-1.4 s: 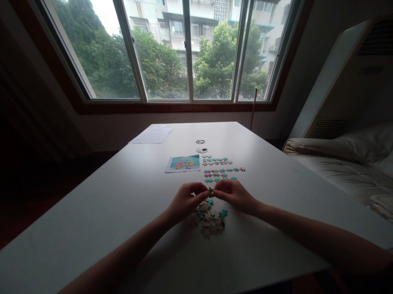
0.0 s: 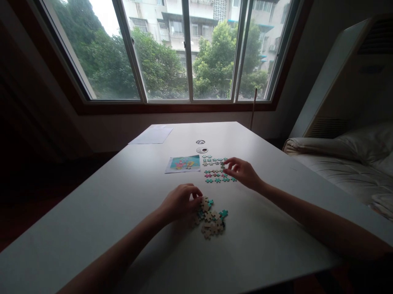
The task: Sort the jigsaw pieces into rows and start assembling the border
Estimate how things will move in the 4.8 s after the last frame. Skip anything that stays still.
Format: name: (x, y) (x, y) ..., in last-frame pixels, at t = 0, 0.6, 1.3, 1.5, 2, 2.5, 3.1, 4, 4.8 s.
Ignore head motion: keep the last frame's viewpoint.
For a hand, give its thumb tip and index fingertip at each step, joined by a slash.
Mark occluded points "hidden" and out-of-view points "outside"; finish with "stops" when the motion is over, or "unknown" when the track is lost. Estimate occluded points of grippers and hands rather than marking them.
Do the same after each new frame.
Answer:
teal jigsaw piece: (223, 167) (234, 161) stops
dark multicolored jigsaw piece: hidden hidden hidden hidden (210, 202) (209, 200) (211, 190) (213, 192) (231, 168)
left hand: (200, 199)/(202, 200) (201, 200)/(203, 200) (203, 204)/(204, 203) (204, 204)/(206, 204) (206, 206)/(208, 205) (207, 204)/(209, 202) (209, 192)/(208, 197) (211, 194)/(210, 199) (204, 203)/(207, 203)
right hand: (224, 170)/(225, 165) (235, 164)/(235, 160) (233, 163)/(233, 161) (227, 174)/(226, 173) (216, 204)/(213, 202) (217, 198)/(216, 198) (219, 192)/(218, 190) (219, 194)/(218, 192) (235, 169)/(235, 169)

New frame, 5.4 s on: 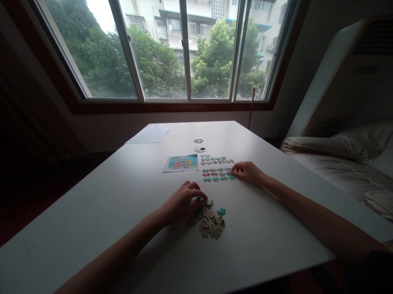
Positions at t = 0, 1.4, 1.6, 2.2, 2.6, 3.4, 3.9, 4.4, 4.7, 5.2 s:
green-teal jigsaw piece: (203, 202) (209, 189) (208, 183) (208, 183) (208, 184) (222, 171) (215, 153) (211, 154) stops
left hand: (204, 204)/(208, 200) (205, 189)/(205, 194) (205, 183)/(204, 188) (205, 185)/(205, 190) (206, 186)/(206, 192) (204, 203)/(205, 200) stops
right hand: (232, 173)/(232, 173) (221, 184)/(219, 185) (214, 191)/(213, 184) (211, 191)/(213, 182) (210, 191)/(212, 183) (224, 176)/(224, 169) (216, 156)/(217, 154) (212, 154)/(213, 153) (211, 154)/(211, 153) (212, 170)/(209, 170)

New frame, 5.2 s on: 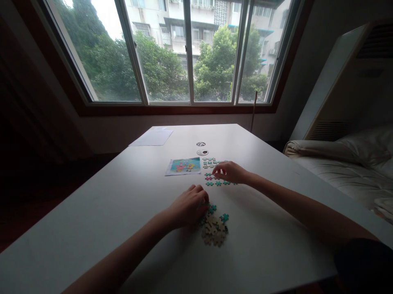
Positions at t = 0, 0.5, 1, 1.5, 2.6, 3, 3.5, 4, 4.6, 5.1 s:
green jigsaw edge piece: hidden (203, 203) (201, 203) (203, 192) (215, 172) (216, 172) (222, 157) stops
left hand: (207, 207)/(209, 205) (198, 203)/(200, 202) (196, 202)/(200, 201) (200, 193)/(201, 197) (196, 201)/(202, 200) (197, 203)/(204, 204) (197, 202)/(202, 201) (195, 200)/(201, 201) (194, 201)/(198, 201) (198, 203)/(198, 202)
right hand: (216, 175)/(214, 176) (211, 206)/(205, 204) (208, 209)/(208, 203) (206, 190)/(207, 187) (220, 174)/(219, 174) (221, 173)/(221, 173) (225, 158)/(225, 158) (220, 158)/(221, 158) (218, 169)/(217, 170) (208, 202)/(207, 201)

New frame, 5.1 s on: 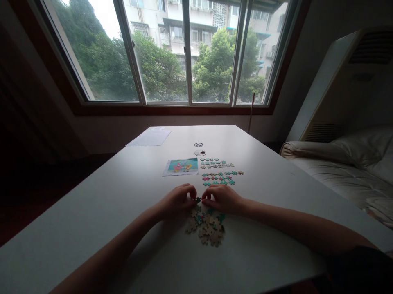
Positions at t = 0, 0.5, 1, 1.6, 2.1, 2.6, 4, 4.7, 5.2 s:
teal jigsaw edge piece: (199, 200) (203, 196) (204, 195) (210, 178) (215, 170) (215, 167) (221, 158) stops
left hand: (194, 202)/(195, 201) (201, 196)/(199, 197) (203, 196)/(200, 196) (199, 195)/(200, 192) (197, 204)/(197, 204) (194, 199)/(195, 200) (189, 201)/(195, 199) (187, 201)/(192, 199) (190, 201)/(195, 200)
right hand: (204, 201)/(203, 200) (206, 198)/(207, 199) (209, 195)/(208, 194) (216, 179)/(215, 180) (221, 172)/(220, 172) (220, 169)/(220, 170) (222, 159)/(222, 158) (222, 162)/(222, 162) (212, 198)/(210, 199)

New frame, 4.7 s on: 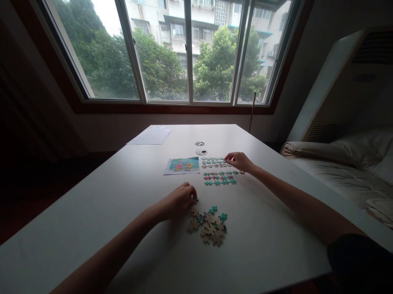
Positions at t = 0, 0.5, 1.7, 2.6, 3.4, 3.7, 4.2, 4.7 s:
green jigsaw piece: (196, 201) (200, 200) (200, 201) (213, 190) (214, 195) (216, 194) (231, 172) (233, 167)
left hand: (191, 200)/(196, 199) (194, 201)/(200, 200) (199, 201)/(198, 199) (213, 190)/(210, 191) (212, 194)/(212, 185) (210, 194)/(210, 186) (200, 211)/(202, 206) (200, 213)/(202, 211)
right hand: (226, 161)/(225, 161) (217, 198)/(214, 199) (219, 196)/(216, 197) (216, 194)/(216, 188) (216, 198)/(217, 193) (218, 199)/(220, 192) (233, 176)/(235, 171) (234, 171)/(236, 166)

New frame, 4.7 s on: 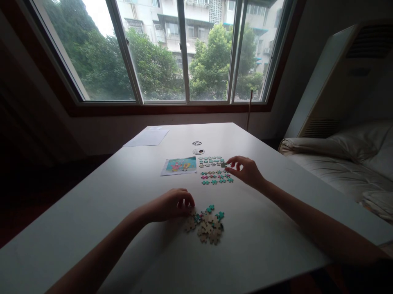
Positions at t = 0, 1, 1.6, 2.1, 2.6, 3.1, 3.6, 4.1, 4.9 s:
green jigsaw piece: (223, 165) (235, 163) stops
turquoise jigsaw edge piece: (192, 212) (201, 206) (202, 196) (202, 197) (213, 178) (216, 173) (219, 165) (228, 159) (226, 161)
left hand: (191, 213)/(194, 210) (198, 205)/(197, 209) (199, 195)/(197, 201) (199, 194)/(197, 201) (193, 195)/(192, 200) (187, 200)/(188, 202) (190, 209)/(193, 209) (192, 214)/(194, 212) (196, 212)/(200, 210)
right hand: (226, 170)/(228, 165) (236, 165)/(237, 163) (212, 191)/(210, 191) (209, 198)/(208, 196) (219, 180)/(218, 180) (223, 174)/(221, 175) (224, 166)/(224, 166) (230, 159)/(230, 159) (230, 159)/(230, 159)

